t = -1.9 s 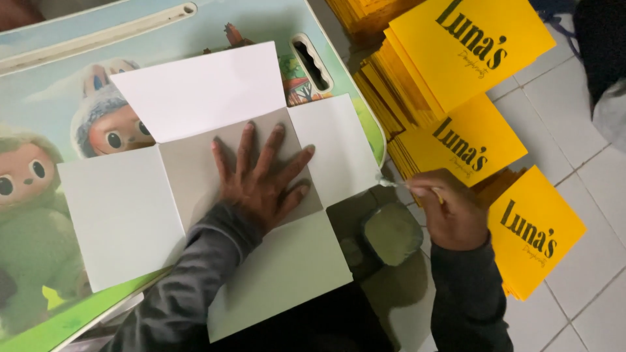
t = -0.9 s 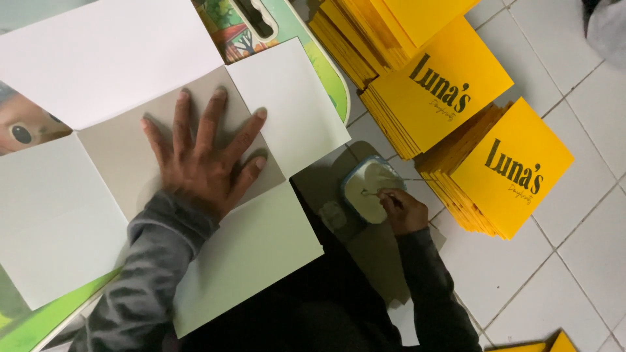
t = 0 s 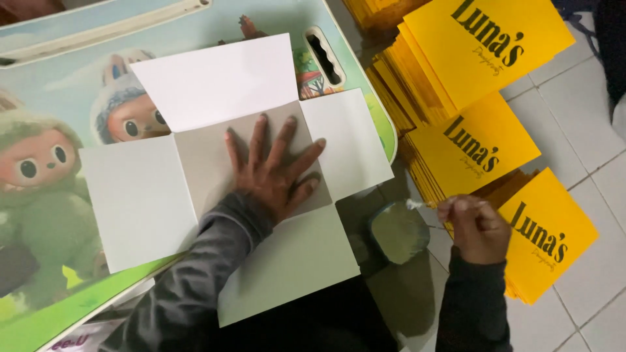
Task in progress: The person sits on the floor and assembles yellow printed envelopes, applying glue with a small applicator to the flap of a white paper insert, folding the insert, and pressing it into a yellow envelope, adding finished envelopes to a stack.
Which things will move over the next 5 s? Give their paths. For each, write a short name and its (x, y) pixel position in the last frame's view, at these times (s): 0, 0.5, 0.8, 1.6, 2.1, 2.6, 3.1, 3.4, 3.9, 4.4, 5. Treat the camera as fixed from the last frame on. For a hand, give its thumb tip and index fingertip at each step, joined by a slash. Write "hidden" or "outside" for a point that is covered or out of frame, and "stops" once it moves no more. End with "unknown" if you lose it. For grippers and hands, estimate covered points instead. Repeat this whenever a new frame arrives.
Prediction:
yellow and white paper envelope: (252, 174) (254, 173) (254, 172) (256, 172) (255, 176) (253, 181) (254, 180) (244, 186) (247, 180) (243, 174) (242, 173)
small glue applicator stick: (430, 205) (366, 85) (327, 90) (360, 85) (424, 185) (324, 146) (332, 188) (283, 124) (227, 125) (158, 125) (155, 130)
left hand: (319, 181)/(324, 141) (316, 178)/(324, 141) (316, 178)/(324, 139) (315, 176)/(325, 139) (315, 182)/(301, 128) (208, 146)/(213, 105) (269, 165)/(263, 131) (273, 193)/(249, 146) (262, 204)/(251, 158) stops
right hand: (456, 206)/(454, 208) (380, 75)/(377, 76) (332, 84)/(329, 84) (370, 76)/(367, 74) (447, 165)/(434, 173) (331, 109)/(330, 128) (322, 153)/(322, 177) (283, 94)/(284, 119) (238, 105)/(236, 104) (164, 126)/(151, 119) (159, 130)/(145, 127)

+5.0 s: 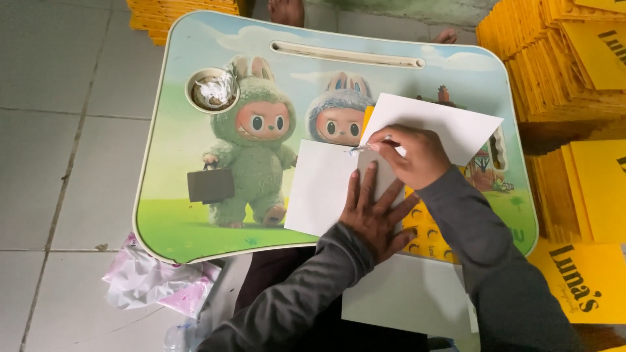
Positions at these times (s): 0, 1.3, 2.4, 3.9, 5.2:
yellow and white paper envelope: (403, 203) (410, 196) (414, 200) (408, 204) (408, 215)
small glue applicator stick: (372, 145) (313, 197) (313, 216) (357, 207) (441, 176)
left hand: (408, 232)/(416, 194) (378, 192)/(378, 173) (421, 182)/(421, 167) (428, 234)/(420, 219) (412, 209)/(418, 171)
right hand: (374, 146)/(367, 140) (319, 196)/(306, 195) (325, 222)/(313, 225) (358, 202)/(354, 203) (475, 168)/(461, 172)

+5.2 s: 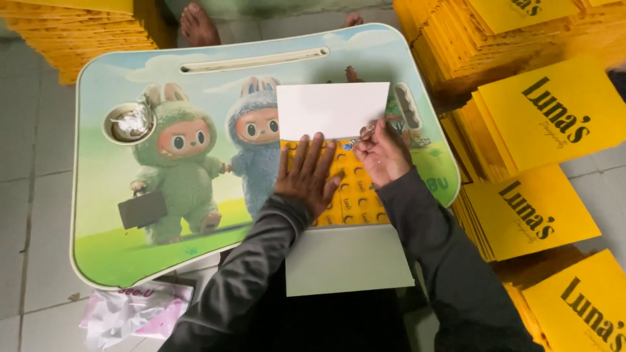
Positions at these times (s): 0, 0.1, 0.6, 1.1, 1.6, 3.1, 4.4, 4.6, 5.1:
yellow and white paper envelope: (335, 184) (336, 182) (327, 207) (323, 206) (321, 211) (318, 208) (317, 199) stops
small glue applicator stick: (360, 139) (387, 148) (466, 270) (456, 262) (446, 273) (372, 115) (446, 257) (452, 259) (444, 266)
left hand: (338, 177)/(331, 140) (342, 177)/(335, 140) (333, 206)/(323, 172) (336, 183)/(318, 171) (344, 189)/(331, 158) (345, 186)/(345, 156) (342, 183)/(341, 151) stops
right hand: (386, 123)/(376, 130) (422, 136)/(411, 141) (469, 273)/(472, 268) (467, 266)/(464, 267) (461, 273)/(456, 274) (376, 108)/(376, 105) (448, 263)/(450, 259) (459, 263)/(458, 260) (459, 269)/(453, 272)

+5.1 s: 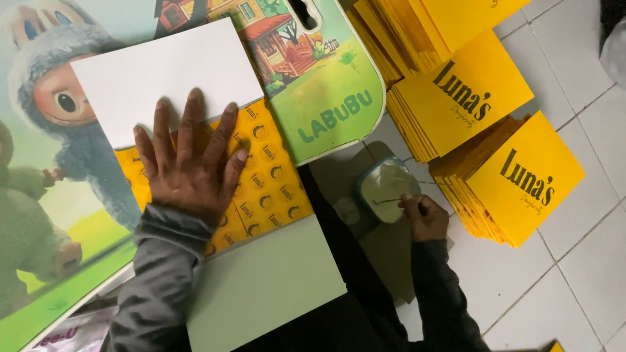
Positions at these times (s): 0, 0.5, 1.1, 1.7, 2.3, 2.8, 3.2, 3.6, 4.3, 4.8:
yellow and white paper envelope: (215, 184) (225, 192) (226, 188) (228, 189) (228, 187) (229, 183) (230, 179) (224, 183) (225, 192) (225, 192)
small glue applicator stick: (392, 200) (399, 112) (181, 25) (238, 16) (213, 21) (103, 32) (109, 82) (111, 119) (279, 171) (310, 180)
left hand: (245, 151)/(231, 107) (254, 157)/(235, 110) (248, 154)/(237, 110) (249, 153)/(239, 109) (247, 152)/(237, 108) (246, 154)/(237, 112) (251, 149)/(234, 111) (247, 147)/(227, 123) (228, 155)/(230, 140) outside/(197, 40)
right hand: (408, 200)/(403, 204) (432, 107)/(420, 115) (187, 1)/outside outside (213, 8)/(219, 4) (101, 23)/(103, 23) (110, 74)/(105, 74) (107, 101)/(101, 106) (297, 131)/(291, 151) (308, 135)/(316, 158)

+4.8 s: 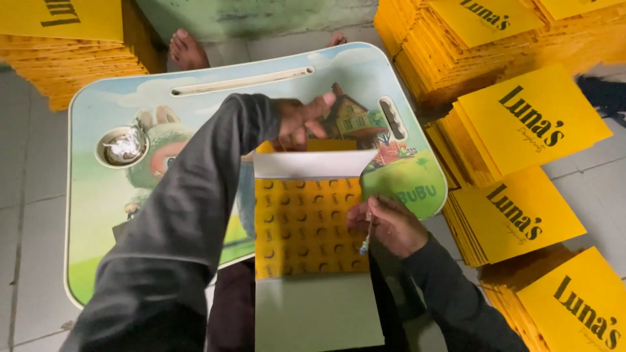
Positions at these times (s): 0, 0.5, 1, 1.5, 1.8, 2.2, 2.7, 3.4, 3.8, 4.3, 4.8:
yellow and white paper envelope: (310, 225) (313, 228) (310, 202) (315, 188) (306, 190) (312, 192) (312, 191) (304, 179) (306, 174) stops
small glue applicator stick: (369, 233) (333, 180) (359, 175) (378, 200) (477, 242) (439, 280) (433, 293) (396, 229) (391, 225) (385, 212) (386, 208)
left hand: (333, 94)/(320, 131) (329, 233)/(323, 195) (329, 215)/(315, 168) (323, 187)/(328, 162) (320, 199)/(330, 176) (340, 225)/(330, 179) (336, 221)/(331, 177) (337, 205)/(332, 164) (339, 217)/(337, 165) stops
right hand: (374, 200)/(376, 218) (345, 152)/(338, 168) (376, 149)/(363, 154) (400, 170)/(385, 175) (512, 242)/(510, 243) (440, 282)/(444, 279) (453, 294)/(448, 295) (417, 231)/(414, 228) (406, 220)/(400, 223) (400, 211)/(390, 210) (401, 209)/(389, 207)

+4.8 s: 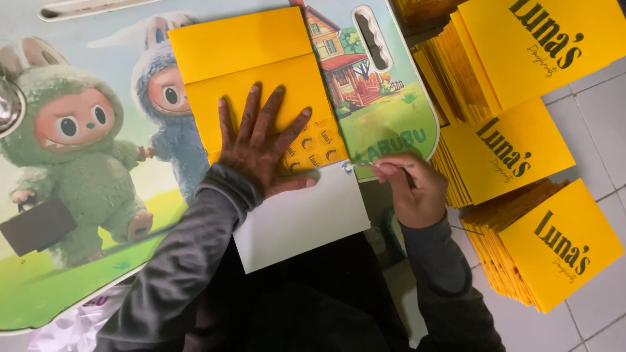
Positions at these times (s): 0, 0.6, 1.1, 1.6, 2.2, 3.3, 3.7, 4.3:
yellow and white paper envelope: (266, 125) (269, 111) (276, 107) (270, 110) stops
small glue applicator stick: (373, 166) (423, 229) (426, 223) (417, 246) (386, 220) (361, 230) (273, 270) (256, 239)
left hand: (316, 176)/(308, 109) (324, 167)/(307, 94) (332, 161)/(311, 91) (325, 166)/(309, 92) (322, 169)/(309, 97) (321, 168)/(307, 96) (320, 167)/(306, 94) (317, 157)/(306, 95)
right hand: (390, 167)/(376, 165) (433, 236)/(430, 229) (431, 227)/(428, 225) (427, 248)/(424, 248) (394, 233)/(396, 228) (374, 252)/(368, 251) (295, 288)/(286, 280) (274, 255)/(260, 244)

